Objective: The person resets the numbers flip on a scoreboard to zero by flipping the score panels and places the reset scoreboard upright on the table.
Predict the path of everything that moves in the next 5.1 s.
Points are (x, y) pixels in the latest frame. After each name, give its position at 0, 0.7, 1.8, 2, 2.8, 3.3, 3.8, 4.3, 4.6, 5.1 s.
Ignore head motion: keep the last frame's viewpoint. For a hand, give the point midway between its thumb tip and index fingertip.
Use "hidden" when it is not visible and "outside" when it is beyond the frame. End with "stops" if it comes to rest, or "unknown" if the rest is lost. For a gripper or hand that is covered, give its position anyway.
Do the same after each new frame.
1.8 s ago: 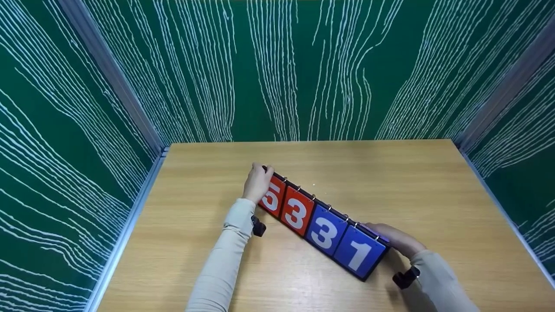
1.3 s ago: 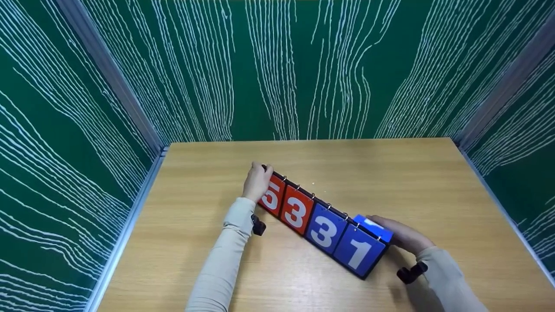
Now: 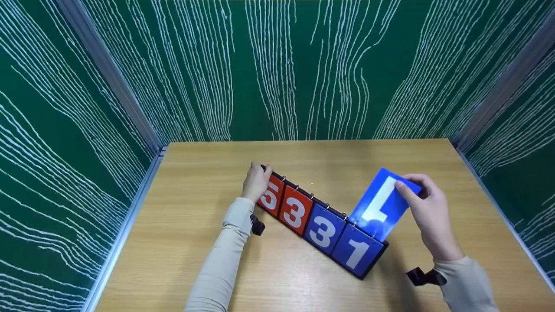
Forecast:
blue flip card with 1 and 0: (385, 205) (378, 217) (353, 246) (351, 251) (350, 257) (355, 254) (357, 250) stops
right hand: (410, 178) (396, 203) (359, 257) (352, 265) (342, 280) (346, 281) (355, 264) (351, 268) (351, 269) (347, 269)

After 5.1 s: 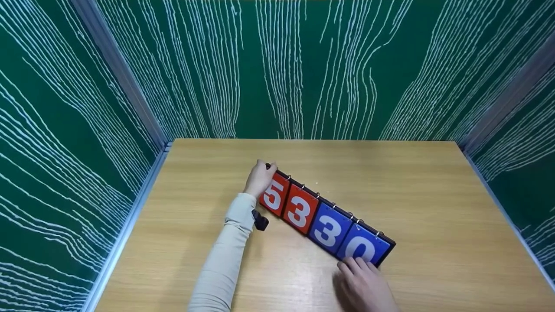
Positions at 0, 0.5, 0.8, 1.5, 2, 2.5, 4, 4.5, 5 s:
right hand: (351, 269) (347, 275) (341, 281) (357, 234) (362, 202) (350, 217) (346, 218) unknown

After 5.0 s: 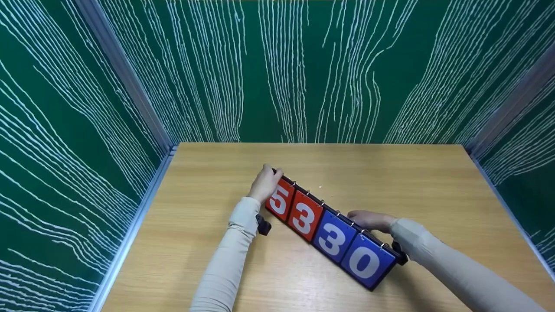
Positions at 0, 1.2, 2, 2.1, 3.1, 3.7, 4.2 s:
blue flip card with 3 and 2: hidden (354, 207) (359, 191) (359, 191) (350, 198) (337, 206) (325, 221)

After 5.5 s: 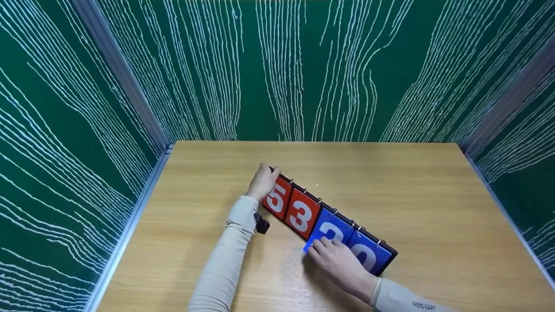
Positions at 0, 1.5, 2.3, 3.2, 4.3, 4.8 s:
right hand: (327, 251) (328, 253) (319, 260) (351, 194) (343, 215) unknown

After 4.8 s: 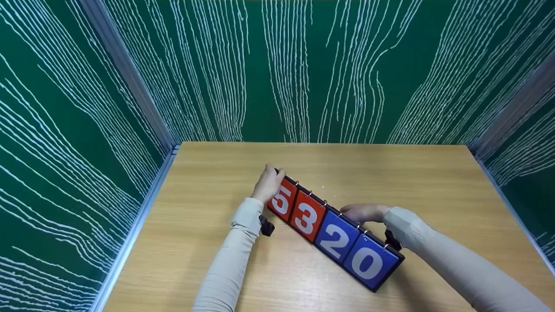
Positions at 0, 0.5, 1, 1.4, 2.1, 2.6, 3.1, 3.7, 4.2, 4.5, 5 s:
blue flip card with 2: hidden hidden (350, 216) (352, 217) (353, 215) (351, 213) (352, 212) (352, 211) (353, 209) (354, 209) (358, 207)

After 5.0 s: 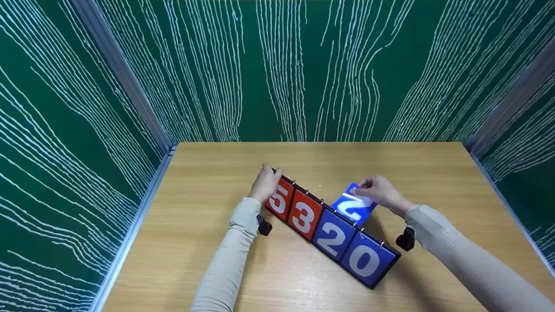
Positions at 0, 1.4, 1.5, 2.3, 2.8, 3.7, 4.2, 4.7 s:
blue flip card with 2: (355, 205) (354, 204) (354, 205) (355, 205) (357, 204) (360, 202) (361, 202) (362, 192)
right hand: (365, 189) (363, 183) (363, 183) (366, 183) (370, 180) (379, 172) (380, 172) (386, 165)

